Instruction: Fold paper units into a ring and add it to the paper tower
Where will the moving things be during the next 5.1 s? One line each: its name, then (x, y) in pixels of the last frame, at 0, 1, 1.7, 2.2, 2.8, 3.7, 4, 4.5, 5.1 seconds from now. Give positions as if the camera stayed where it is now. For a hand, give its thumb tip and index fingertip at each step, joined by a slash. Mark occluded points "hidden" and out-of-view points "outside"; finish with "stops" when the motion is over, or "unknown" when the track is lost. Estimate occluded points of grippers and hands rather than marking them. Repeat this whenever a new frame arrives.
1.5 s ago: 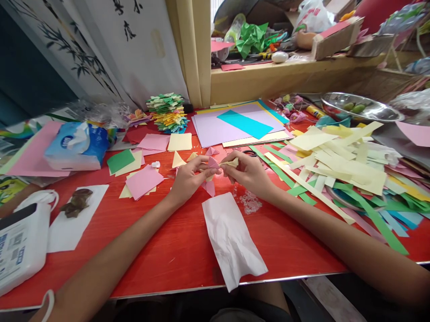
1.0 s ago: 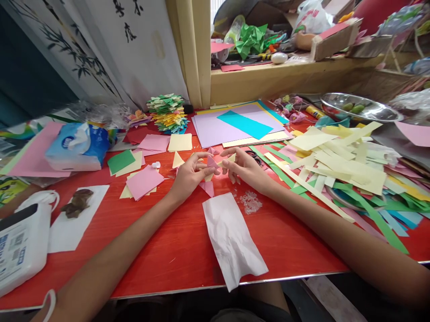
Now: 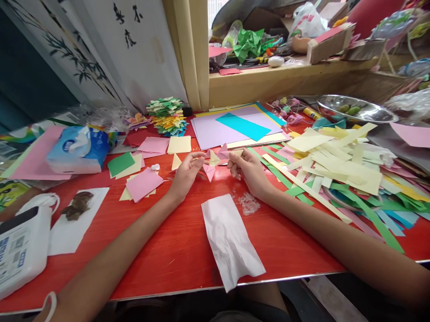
chain of pink and yellow folded paper units: (212, 164) (202, 179) (198, 188) stops
yellow folded paper triangle: (234, 155) (219, 166) (213, 160) (209, 156) stops
yellow folded paper triangle: (176, 162) (176, 162) hidden hidden (176, 157) (184, 155) (188, 154) stops
left hand: (205, 158)/(207, 157) (212, 167)/(209, 165) (196, 164)/(203, 163) (184, 160)/(190, 152) (193, 169)/(187, 162) (214, 168)/(213, 170) (216, 169)/(216, 159) (215, 169)/(213, 164) (204, 181)/(203, 168)
right hand: (232, 153)/(235, 162) (226, 157)/(221, 164) (226, 159)/(222, 164) (226, 162)/(221, 167) (225, 163)/(219, 168) (215, 175)/(209, 168) (219, 170)/(215, 173) (219, 167)/(220, 170) (219, 166)/(223, 165)

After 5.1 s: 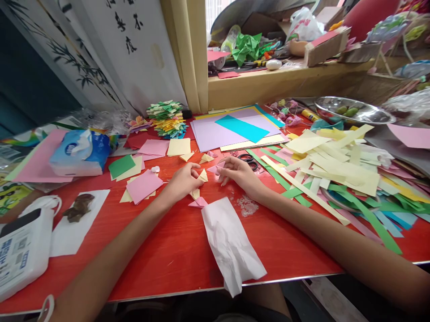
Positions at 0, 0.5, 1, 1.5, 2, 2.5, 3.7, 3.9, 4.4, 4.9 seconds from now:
chain of pink and yellow folded paper units: (198, 190) (205, 170) (204, 162) (204, 163) (206, 164) (204, 167) (206, 169) (206, 170) (212, 170) (212, 171)
pink folded paper triangle: (216, 169) (223, 157) (223, 159) (223, 160) (223, 162) (222, 167) (219, 167) (218, 168) (216, 165) (221, 168)
left hand: (203, 183)/(202, 170) (206, 163)/(202, 158) (207, 164)/(205, 162) (207, 164)/(205, 162) (208, 165)/(206, 163) (208, 165)/(208, 165) (210, 168)/(207, 168) (211, 169)/(207, 167) stops
right hand: (218, 168)/(221, 167) (224, 159)/(224, 161) (226, 163)/(223, 160) (227, 163)/(222, 161) (226, 163)/(221, 162) (230, 166)/(220, 168) stops

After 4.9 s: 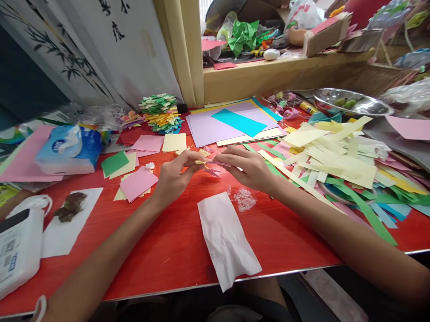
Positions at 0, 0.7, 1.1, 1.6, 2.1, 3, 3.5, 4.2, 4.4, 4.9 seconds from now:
chain of pink and yellow folded paper units: (205, 165) (202, 166) (201, 168) (200, 168) (201, 169) (203, 173) (204, 176) (203, 171) stops
pink folded paper triangle: (216, 163) (219, 168) (220, 171) (222, 170) (223, 172) (225, 168) (225, 170) (221, 171) stops
left hand: (204, 166)/(205, 161) (197, 168)/(205, 161) (197, 169)/(205, 162) (197, 168)/(203, 161) (198, 170)/(205, 162) (200, 173)/(209, 169) (200, 174)/(211, 173) (198, 173)/(207, 169) (197, 170)/(203, 171) (197, 172)/(199, 176)
right hand: (225, 162)/(213, 163) (224, 164)/(209, 168) (222, 166)/(207, 169) (219, 169)/(206, 169) (224, 165)/(209, 171) (221, 169)/(210, 174) (221, 171)/(210, 177) (217, 170)/(208, 169) (217, 169)/(208, 165) (221, 168)/(212, 171)

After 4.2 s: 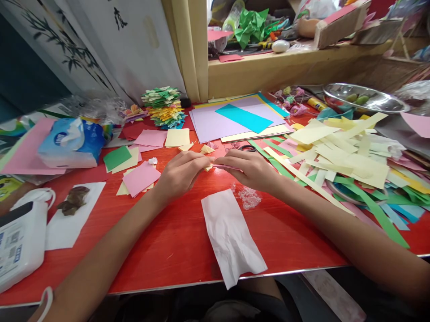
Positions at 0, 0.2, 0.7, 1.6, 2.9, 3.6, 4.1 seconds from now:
pink folded paper triangle: (227, 167) (227, 166) (227, 167) hidden (229, 158) (229, 166) (229, 174)
left hand: (203, 168)/(212, 165) (201, 166)/(208, 167) (202, 168)/(204, 172) (207, 174)/(209, 177) (211, 162)/(212, 162) (209, 168)/(215, 161) (206, 169)/(215, 164)
right hand: (223, 166)/(213, 165) (223, 165)/(213, 161) (228, 164)/(218, 167) (224, 171)/(218, 172) (223, 163)/(218, 164) (224, 165)/(219, 169) (227, 168)/(218, 172)

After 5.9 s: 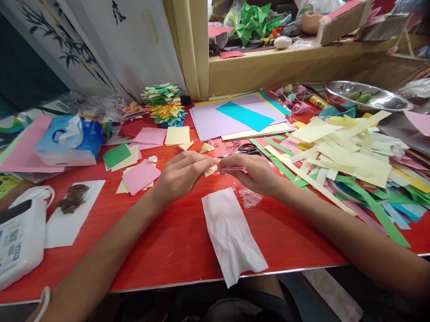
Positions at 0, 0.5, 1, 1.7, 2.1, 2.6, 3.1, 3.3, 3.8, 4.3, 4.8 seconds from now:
pink folded paper triangle: (232, 169) (230, 170) (230, 158) (231, 157) (231, 158) (230, 162) (228, 161) (228, 161) (224, 159) stops
left hand: (205, 169)/(217, 166) (208, 170)/(215, 165) (213, 166)/(214, 163) (213, 163)/(214, 159) (212, 163)/(214, 160) (211, 166)/(214, 158) (211, 164)/(212, 160) (213, 164)/(212, 161) (212, 161)/(210, 156) (219, 161)/(219, 158) (216, 162)/(217, 151)
right hand: (224, 169)/(218, 170) (228, 167)/(217, 170) (225, 164)/(222, 162) (222, 164)/(222, 165) (222, 164)/(221, 164) (226, 165)/(221, 164) (222, 165)/(222, 163) (223, 163)/(220, 163) (224, 159)/(223, 163) (226, 155)/(223, 165) (222, 160)/(221, 168)

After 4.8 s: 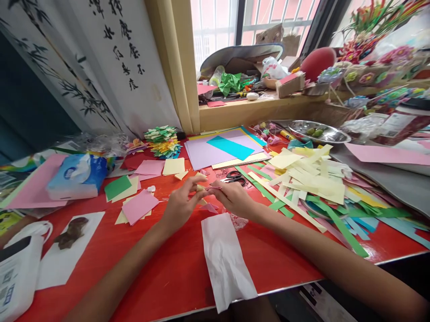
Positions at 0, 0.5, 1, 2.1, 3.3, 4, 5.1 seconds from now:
chain of pink and yellow folded paper units: (204, 196) (202, 202) (204, 187) (194, 179) (196, 176) (196, 182) (190, 181)
pink folded paper triangle: (212, 189) (211, 189) (212, 188) (210, 188) (214, 172) (208, 198) (206, 196)
left hand: (206, 191)/(207, 182) (206, 189)/(207, 194) (199, 191)/(204, 186) (200, 184)/(199, 189) (190, 179)/(189, 177) (203, 185)/(199, 182) (188, 178)/(189, 180)
right hand: (211, 189)/(211, 196) (210, 189)/(213, 198) (217, 172)/(213, 192) (208, 186)/(211, 194) (223, 166)/(216, 186) (212, 182)/(210, 187) (214, 180)/(211, 179)

